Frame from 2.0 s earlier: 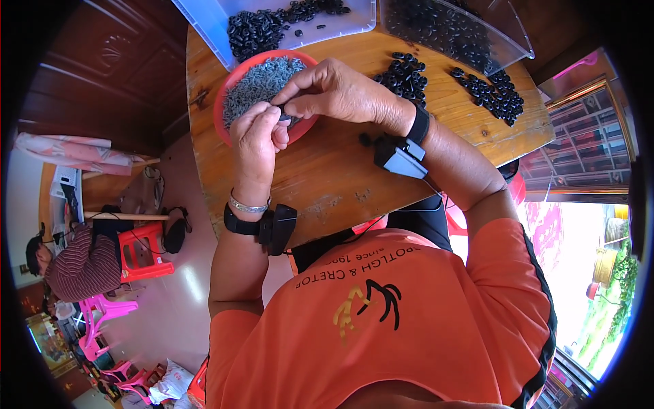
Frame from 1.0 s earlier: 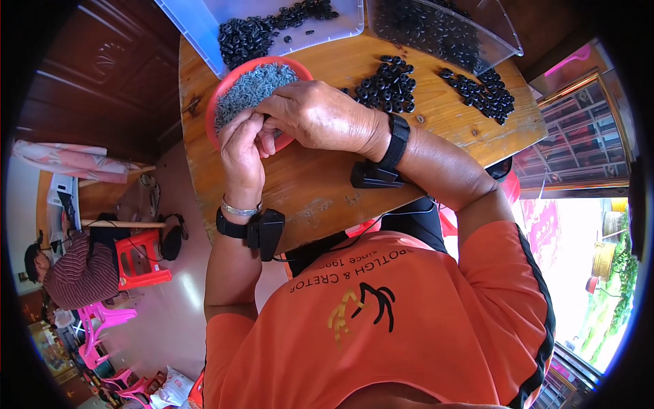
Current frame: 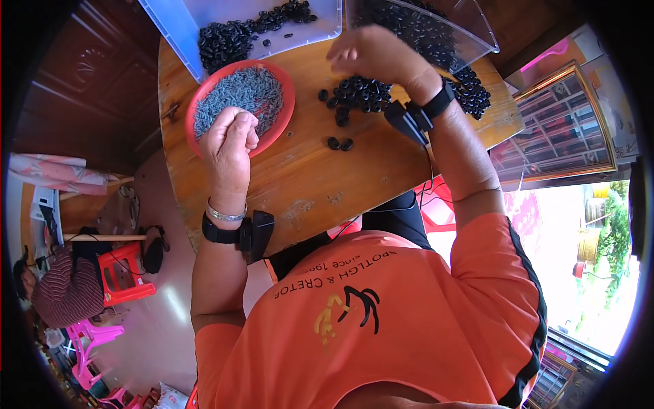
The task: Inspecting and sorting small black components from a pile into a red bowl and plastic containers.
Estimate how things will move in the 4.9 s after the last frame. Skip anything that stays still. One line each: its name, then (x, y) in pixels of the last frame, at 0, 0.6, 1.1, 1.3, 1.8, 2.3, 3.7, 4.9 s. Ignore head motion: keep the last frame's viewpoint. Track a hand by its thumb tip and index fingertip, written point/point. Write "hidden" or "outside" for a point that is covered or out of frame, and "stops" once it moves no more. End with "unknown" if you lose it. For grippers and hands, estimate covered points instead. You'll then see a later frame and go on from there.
small black plastic base piece: hidden hidden hidden (310, 88) hidden hidden hidden (236, 111)
right hand: (339, 59)/(336, 51) (346, 71)/(345, 65) (337, 87)/(333, 82) (319, 87)/(317, 85) (258, 109)/(251, 106) (269, 114)/(264, 106) (257, 120)/(254, 114) (245, 110)/(240, 110)

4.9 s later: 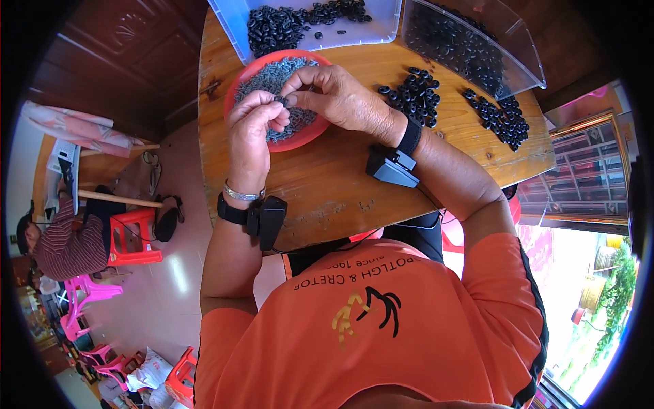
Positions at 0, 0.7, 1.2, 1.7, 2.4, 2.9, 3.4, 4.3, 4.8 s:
left hand: (272, 102)/(280, 103) (272, 103)/(281, 105) (270, 105)/(277, 101) (273, 101)/(274, 100) (278, 103)/(285, 111) (285, 106)/(283, 107) stops
right hand: (289, 101)/(284, 100) (292, 103)/(291, 98) (291, 102)/(292, 98) (296, 88)/(296, 86) (295, 97)/(296, 100) (298, 95)/(301, 93) stops

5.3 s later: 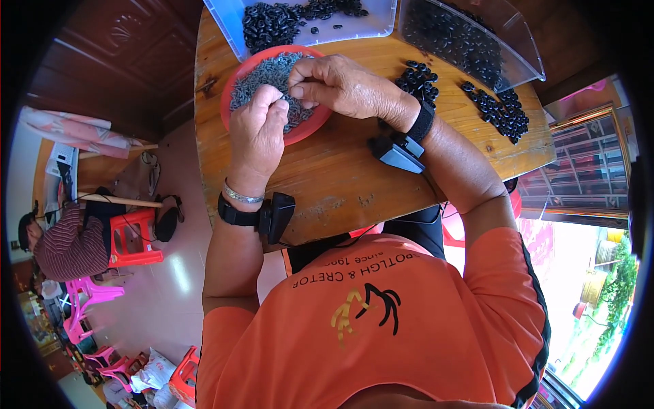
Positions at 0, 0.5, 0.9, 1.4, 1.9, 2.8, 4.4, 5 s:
small black plastic base piece: (283, 97) (286, 95) (287, 97) (282, 96) (285, 100) (263, 93) (288, 102) hidden
left hand: (283, 102)/(281, 104) (285, 99)/(289, 101) (288, 102)/(292, 107) (283, 99)/(290, 105) (287, 104)/(291, 115) (261, 92)/(271, 101) (278, 101)/(289, 107) (294, 105)/(295, 117)
right hand: (296, 93)/(298, 93) (297, 88)/(301, 88) (300, 91)/(304, 89) (295, 93)/(296, 89) (304, 70)/(301, 71) (366, 88)/(367, 78) (315, 84)/(302, 77) (311, 90)/(301, 81)

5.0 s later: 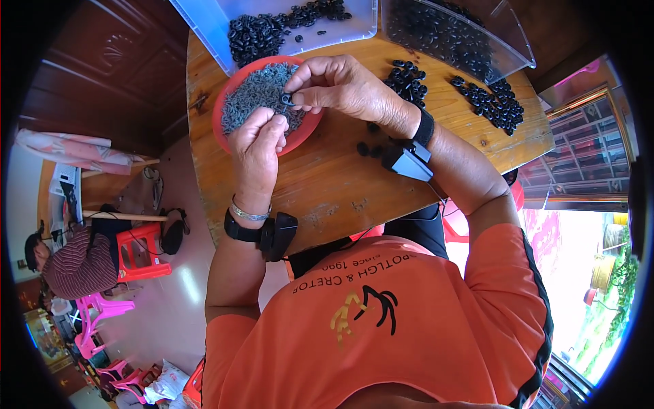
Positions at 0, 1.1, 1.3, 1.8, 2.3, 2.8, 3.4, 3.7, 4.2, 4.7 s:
black oval plastic cap: (287, 99) (287, 118) (287, 114) (287, 114) (287, 113) hidden hidden hidden hidden hidden
small black plastic base piece: hidden hidden (369, 85) (369, 85) (369, 85) (369, 85) (366, 87) (332, 91) (256, 106) (260, 109)
left hand: (281, 116)/(283, 128) (280, 114)/(290, 128) (278, 113)/(290, 126) (278, 114)/(293, 126) (275, 113)/(288, 125) (271, 111)/(284, 120) (271, 109)/(284, 118) (275, 109)/(285, 118) (269, 106)/(276, 116) (253, 104)/(262, 112)
right hand: (296, 101)/(286, 93) (293, 120)/(285, 111) (291, 132)/(283, 113) (295, 128)/(287, 111) (294, 119)/(286, 104) outside (379, 92)/(378, 89) (364, 88)/(361, 83) (266, 104)/(261, 102) (295, 116)/(288, 108)

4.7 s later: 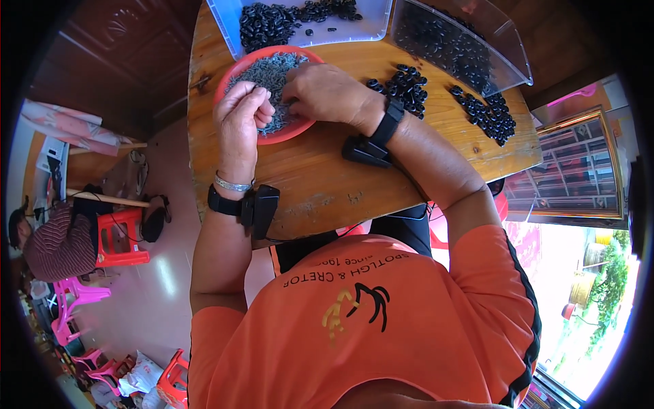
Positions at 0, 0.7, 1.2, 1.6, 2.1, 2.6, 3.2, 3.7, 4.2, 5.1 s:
small black plastic base piece: (269, 91) (273, 96) (277, 92) (279, 94) (281, 94) (284, 100) (273, 95) (277, 97) (292, 102) (288, 99)
black oval plastic cap: hidden hidden hidden hidden hidden hidden hidden hidden (313, 90) (293, 104)
tiny gray pin: hidden (283, 81) (281, 87) (280, 90) (282, 91) hidden hidden hidden (292, 99) (285, 94)
left hand: (260, 87)/(267, 97) (265, 92)/(276, 97) (275, 97)/(277, 106) (278, 100)/(280, 107) (280, 99)/(282, 108) (283, 107)/(283, 116) (273, 99)/(274, 110) (276, 102)/(279, 110) (287, 108)/(290, 113) (275, 103)/(288, 111)
right hand: (296, 106)/(291, 97) (289, 82)/(280, 77) (290, 89)/(280, 80) (288, 93)/(279, 88) (289, 94)/(280, 89) (291, 98)/(284, 95) (341, 60)/(336, 51) (356, 96)/(350, 89) (324, 87)/(307, 80) (300, 105)/(292, 100)

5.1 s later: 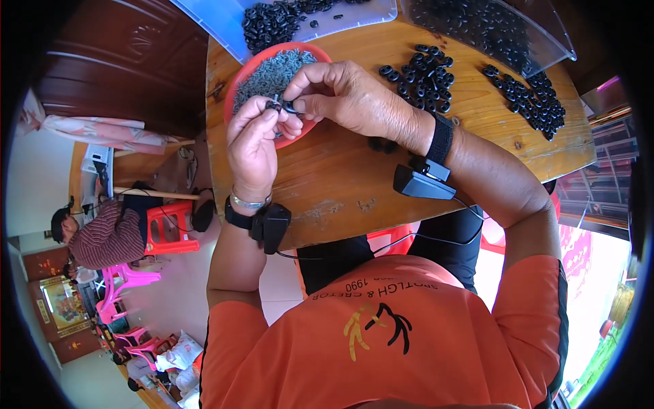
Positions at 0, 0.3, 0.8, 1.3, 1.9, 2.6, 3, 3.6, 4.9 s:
small black plastic base piece: (273, 105) (273, 104) (277, 108) (277, 106) (279, 107) (288, 112) stops
black oval plastic cap: (290, 106) (288, 101) (297, 90) (297, 109) (297, 99) (300, 91) (294, 103) (302, 86) (293, 104)
tiny gray pin: (276, 99) (276, 98) (280, 100) (279, 100) (281, 101) (291, 105) (291, 105) (288, 106) hidden
left hand: (267, 110)/(282, 116) (267, 109)/(283, 115) (274, 111)/(281, 120) (275, 110)/(284, 121) (275, 111)/(287, 121) (287, 116)/(296, 126) (284, 115)/(297, 123) (281, 116)/(287, 129) (288, 118)/(288, 122)
right hand: (298, 107)/(289, 103) (297, 105)/(284, 101) (307, 83)/(293, 82) (305, 108)/(291, 103) (303, 102)/(290, 94) (306, 93)/(286, 86) (303, 102)/(294, 98) (313, 77)/(299, 74) (307, 105)/(293, 100)

